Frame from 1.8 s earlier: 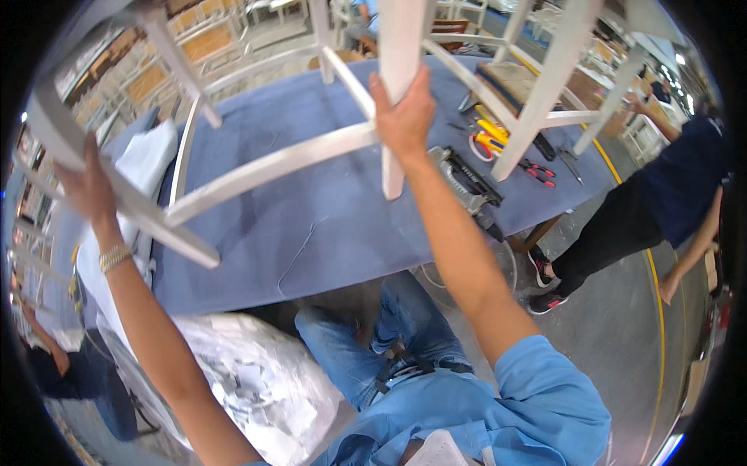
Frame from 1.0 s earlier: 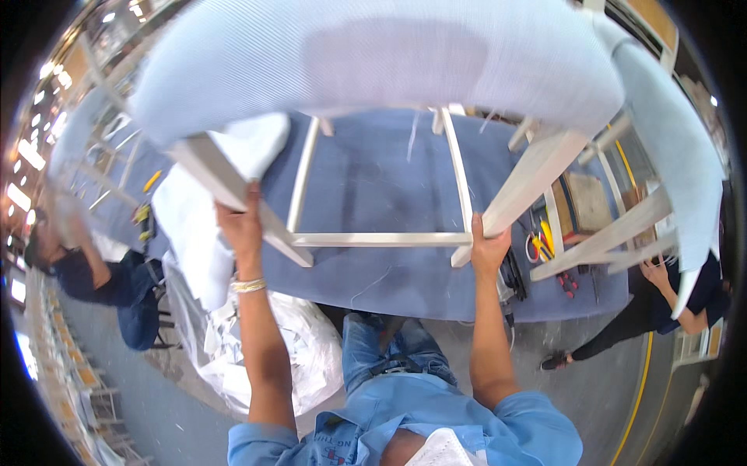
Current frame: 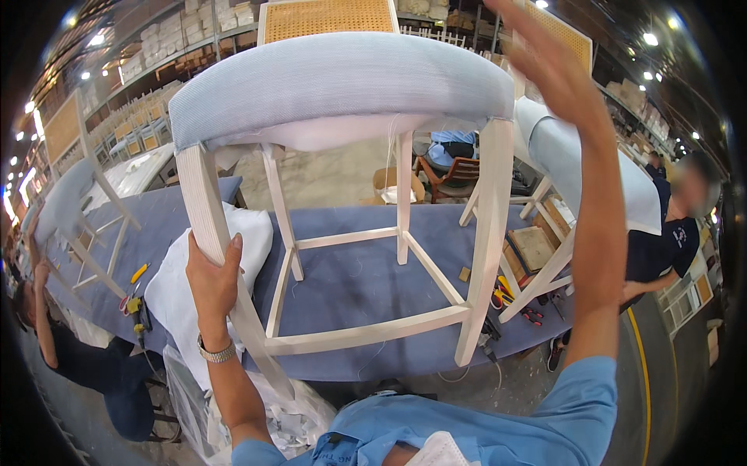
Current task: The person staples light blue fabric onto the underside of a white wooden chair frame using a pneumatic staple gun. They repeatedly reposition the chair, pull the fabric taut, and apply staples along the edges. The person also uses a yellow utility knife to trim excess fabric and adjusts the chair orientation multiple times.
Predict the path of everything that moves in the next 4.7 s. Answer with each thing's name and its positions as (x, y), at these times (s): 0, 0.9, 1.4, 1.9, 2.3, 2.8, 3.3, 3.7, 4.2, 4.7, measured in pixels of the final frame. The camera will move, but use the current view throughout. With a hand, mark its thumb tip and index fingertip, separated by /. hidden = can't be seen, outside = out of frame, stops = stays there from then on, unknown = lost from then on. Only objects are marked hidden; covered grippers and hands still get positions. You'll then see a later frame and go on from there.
white wooden chair with light blue seat: (342, 126) (338, 100) (344, 92) (376, 84) (361, 84) (353, 80) (325, 75) (339, 86) (383, 92) (353, 89)
left hand: (239, 238)/(212, 224) (245, 203)/(226, 194) (201, 99)/(180, 73) (459, 56)/(420, 32) (413, 18)/outside (330, 17)/(303, 20) (476, 83)/(464, 41) (272, 27)/(262, 22) (472, 31)/(458, 16) (473, 84)/(460, 33)
right hand: (508, 53)/(497, 2) (402, 101)/(406, 49) (462, 139)/(482, 123) (450, 144)/(474, 126) (465, 137)/(479, 117) (457, 133)/(474, 114) (455, 124)/(465, 107) (457, 135)/(471, 111) (473, 142)/(491, 118) (454, 135)/(472, 121)

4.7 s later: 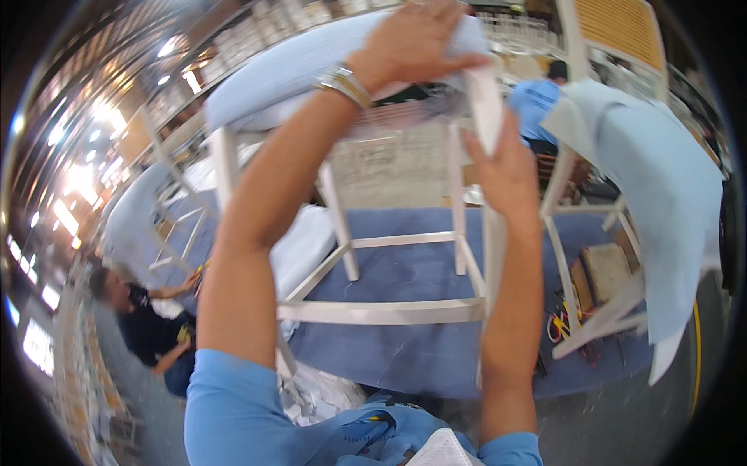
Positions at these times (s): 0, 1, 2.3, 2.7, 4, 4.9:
white wooden chair with light blue seat: (338, 99) (350, 103) (391, 97) (346, 129) (390, 182) (414, 218)
left hand: (483, 64)/(458, 4) (316, 1)/outside (431, 81)/(443, 22) unknown
right hand: (467, 134)/(497, 113) (477, 150)/(503, 117) (465, 159)/(500, 131) (479, 149)/(498, 120) (504, 185)/(523, 159) (553, 408)/(562, 389)

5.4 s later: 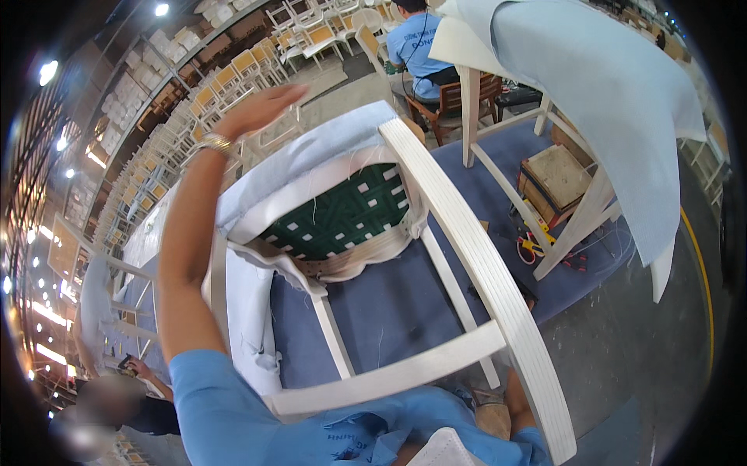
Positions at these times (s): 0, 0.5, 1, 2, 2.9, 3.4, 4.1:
silver pneumatic staple gun: (522, 294) (488, 325) (434, 366) (402, 172) (413, 192) (397, 175) (400, 179)
left hand: (302, 92)/(297, 89) (391, 92)/(388, 109) (397, 103)/(389, 99) (402, 107)/(385, 101) (369, 119)/(370, 112) (359, 153)/(366, 104) (357, 162)/(373, 118)
right hand: (503, 305)/(508, 291) (528, 401)/(536, 397) (440, 392)/(446, 369) (382, 192)/(388, 185) (388, 210)/(395, 199) (377, 195)/(385, 188) (381, 198)/(388, 195)

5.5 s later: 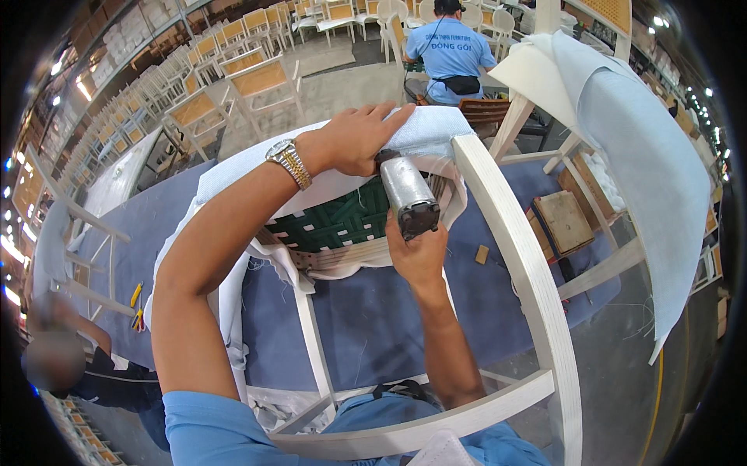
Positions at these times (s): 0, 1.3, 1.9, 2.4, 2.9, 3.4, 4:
white wooden chair with light blue seat: (338, 210) (330, 214) (334, 210) (335, 209) (331, 215) (333, 213) (334, 242)
silver pneumatic staple gun: (407, 195) (400, 198) (394, 199) (424, 212) (405, 210) (369, 206) (411, 310)
left hand: (376, 163)/(410, 106) (363, 161)/(383, 105) (359, 164)/(386, 108) (368, 189)/(389, 134) (357, 162)/(358, 109) (336, 169)/(361, 110) (315, 306)/(330, 236)
right hand: (387, 224)/(397, 209) (374, 227)/(387, 211) (368, 232)/(380, 212) (395, 230)/(408, 214) (373, 235)/(379, 225) (347, 240)/(356, 215) (401, 328)/(406, 320)

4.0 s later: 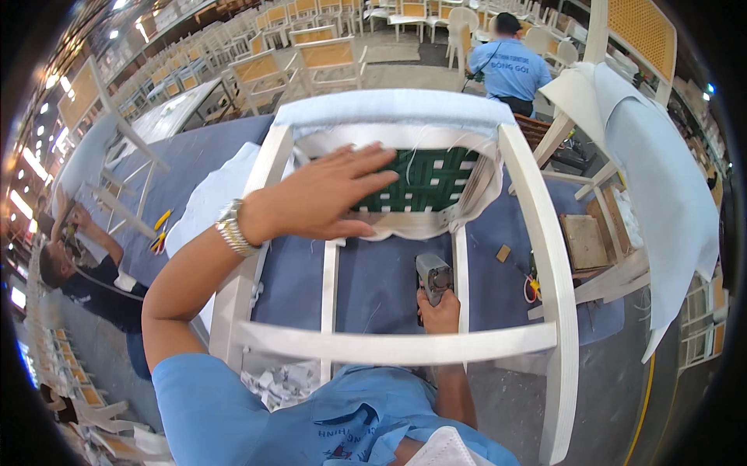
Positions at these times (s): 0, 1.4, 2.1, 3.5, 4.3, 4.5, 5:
white wooden chair with light blue seat: (397, 175) (277, 268) (348, 231) (387, 188) (379, 185) stops
silver pneumatic staple gun: (433, 278) (425, 421) (450, 417) (418, 263) (414, 245) (407, 210) (395, 201)
left hand: (363, 228)/(396, 168) (280, 372)/(322, 401) (280, 426)/(324, 427) (463, 104)/(474, 120) (409, 110)/(416, 116) (411, 128)/(423, 107) (406, 142)/(418, 106)
right hand: (421, 292)/(426, 287) (411, 425)/(421, 420) (434, 419)/(450, 411) (395, 269)/(414, 260) (384, 247)/(403, 238) (380, 216)/(401, 206) (372, 210)/(391, 202)

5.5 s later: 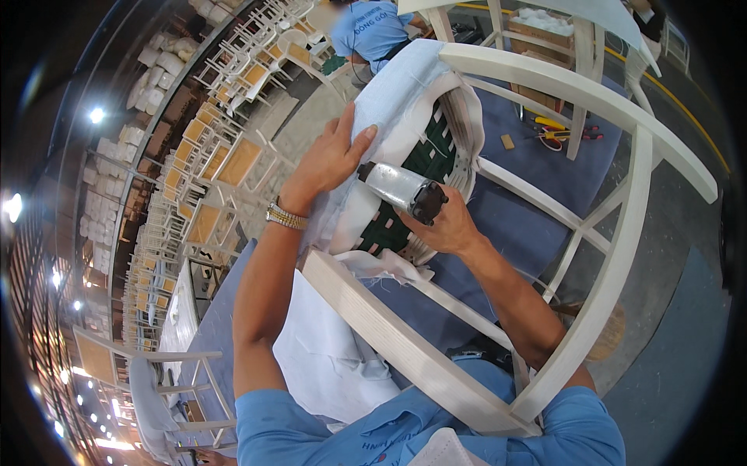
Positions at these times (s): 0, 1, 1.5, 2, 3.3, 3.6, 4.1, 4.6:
silver pneumatic staple gun: (402, 190) (438, 200) (412, 203) (392, 208) (387, 234) (379, 239) (377, 240) (372, 248)
right hand: (400, 216)/(403, 187) (420, 230)/(425, 203) (407, 234)/(407, 202) (393, 230)/(390, 205) (387, 256)/(385, 227) (384, 262)/(375, 231) (378, 264)/(371, 230) (375, 269)/(367, 236)

